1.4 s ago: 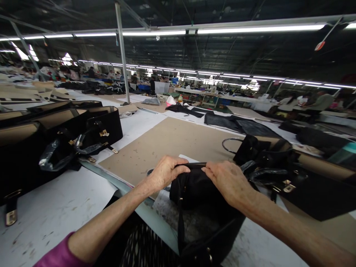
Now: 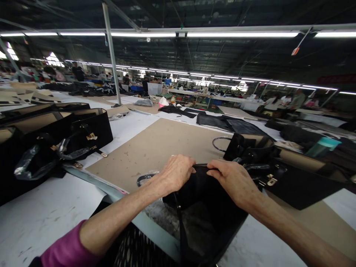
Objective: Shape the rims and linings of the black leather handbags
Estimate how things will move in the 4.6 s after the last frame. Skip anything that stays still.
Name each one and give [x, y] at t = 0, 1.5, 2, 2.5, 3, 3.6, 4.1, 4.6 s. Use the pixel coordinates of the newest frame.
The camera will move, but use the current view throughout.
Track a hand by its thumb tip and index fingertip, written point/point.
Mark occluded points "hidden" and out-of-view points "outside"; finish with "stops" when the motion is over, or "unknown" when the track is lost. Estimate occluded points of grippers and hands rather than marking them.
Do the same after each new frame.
left hand: [192, 171]/[191, 173] [196, 167]/[195, 172] [197, 168]/[198, 173] [206, 169]/[200, 173] [205, 169]/[200, 174] [214, 175]/[212, 175] [214, 173]/[211, 176] [212, 171]/[214, 175]
right hand: [210, 171]/[209, 174] [221, 173]/[230, 181] [212, 169]/[219, 176] [214, 164]/[219, 174] [219, 169]/[219, 175] [218, 172]/[220, 176] [225, 171]/[223, 178] [225, 171]/[223, 176]

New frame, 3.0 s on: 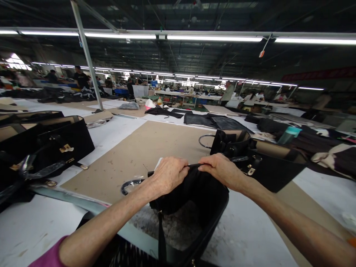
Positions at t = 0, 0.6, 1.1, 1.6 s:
left hand: [187, 169]/[184, 175] [196, 174]/[195, 174] [196, 172]/[195, 175] [195, 171]/[197, 174]

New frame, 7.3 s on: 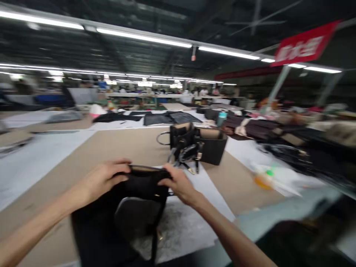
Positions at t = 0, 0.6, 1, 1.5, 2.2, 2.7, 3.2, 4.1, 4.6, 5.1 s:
black leather handbag: [121, 214] [122, 226] [123, 222] [123, 218] [126, 213] [130, 209] [139, 214] [133, 223] [117, 234] [112, 240]
left hand: [125, 177]/[128, 176] [122, 173]/[116, 180] [122, 170]/[117, 176] [122, 169]/[120, 175] [104, 184]/[111, 164] [112, 180]/[120, 164] [122, 169]/[131, 159] [73, 259]/[86, 216] [47, 264]/[68, 226] [33, 264]/[54, 229]
right hand: [158, 184]/[160, 176] [158, 174]/[157, 170] [153, 171]/[154, 167] [147, 167]/[151, 170] [139, 166]/[146, 169] [143, 167]/[150, 169] [159, 173]/[165, 177] [121, 179]/[109, 178] [104, 186]/[104, 190] unknown

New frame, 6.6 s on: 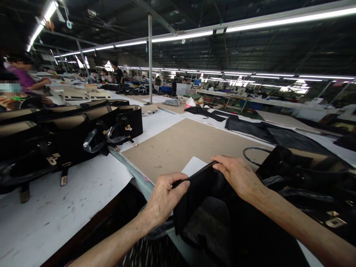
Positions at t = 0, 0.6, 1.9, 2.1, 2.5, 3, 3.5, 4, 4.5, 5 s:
black leather handbag: [228, 222] [229, 222] [216, 211] [218, 211] [227, 215] [227, 216] [227, 216] [229, 216] [229, 214] [232, 216]
left hand: [189, 181]/[193, 185] [190, 185]/[191, 185] [185, 174]/[186, 179] [196, 170]/[192, 177] [208, 165]/[206, 171] [211, 166]/[211, 172] [217, 167]/[213, 169] [220, 170]/[217, 172] [222, 163]/[217, 166] [229, 167]/[227, 168]
right hand: [217, 165]/[211, 167] [216, 165]/[210, 165] [208, 161]/[211, 168] [211, 161]/[214, 168] [223, 163]/[219, 152] [233, 170]/[233, 169] [234, 167]/[238, 172] [232, 165]/[239, 171] [235, 174]/[244, 167] [255, 183]/[254, 181]

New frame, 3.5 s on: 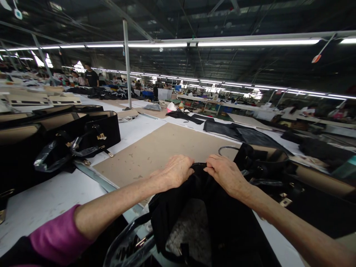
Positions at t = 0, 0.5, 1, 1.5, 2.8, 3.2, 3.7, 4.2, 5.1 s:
black leather handbag: [204, 219] [206, 219] [206, 217] [208, 218] [214, 219] [218, 223] [215, 222] [215, 218] [220, 217]
left hand: [193, 171]/[190, 173] [196, 173]/[194, 176] [197, 166]/[194, 170] [204, 169]/[202, 170] [211, 172]/[207, 170] [218, 174]/[215, 170] [222, 172]/[226, 173] [217, 170]/[223, 174] [205, 171]/[216, 176]
right hand: [208, 168]/[211, 173] [206, 167]/[212, 171] [209, 175]/[216, 167] [226, 181]/[225, 179] [215, 167]/[216, 169] [240, 200]/[241, 190] [236, 180]/[237, 187] [236, 179]/[234, 184] [236, 184]/[239, 189]

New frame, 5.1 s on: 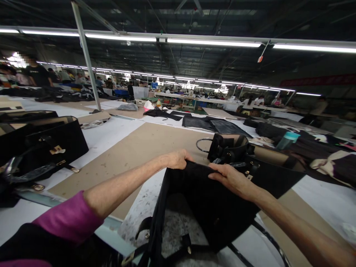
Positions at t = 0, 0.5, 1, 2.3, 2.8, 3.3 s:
left hand: [181, 168]/[193, 171] [182, 168]/[193, 172] [183, 169]/[190, 171] [192, 162]/[188, 168] [205, 175]/[208, 173] [208, 170]/[207, 174]
right hand: [209, 175]/[212, 179] [203, 167]/[203, 168] [200, 164]/[204, 170] [218, 180]/[224, 187] [215, 181]/[218, 179] [214, 174]/[218, 177]

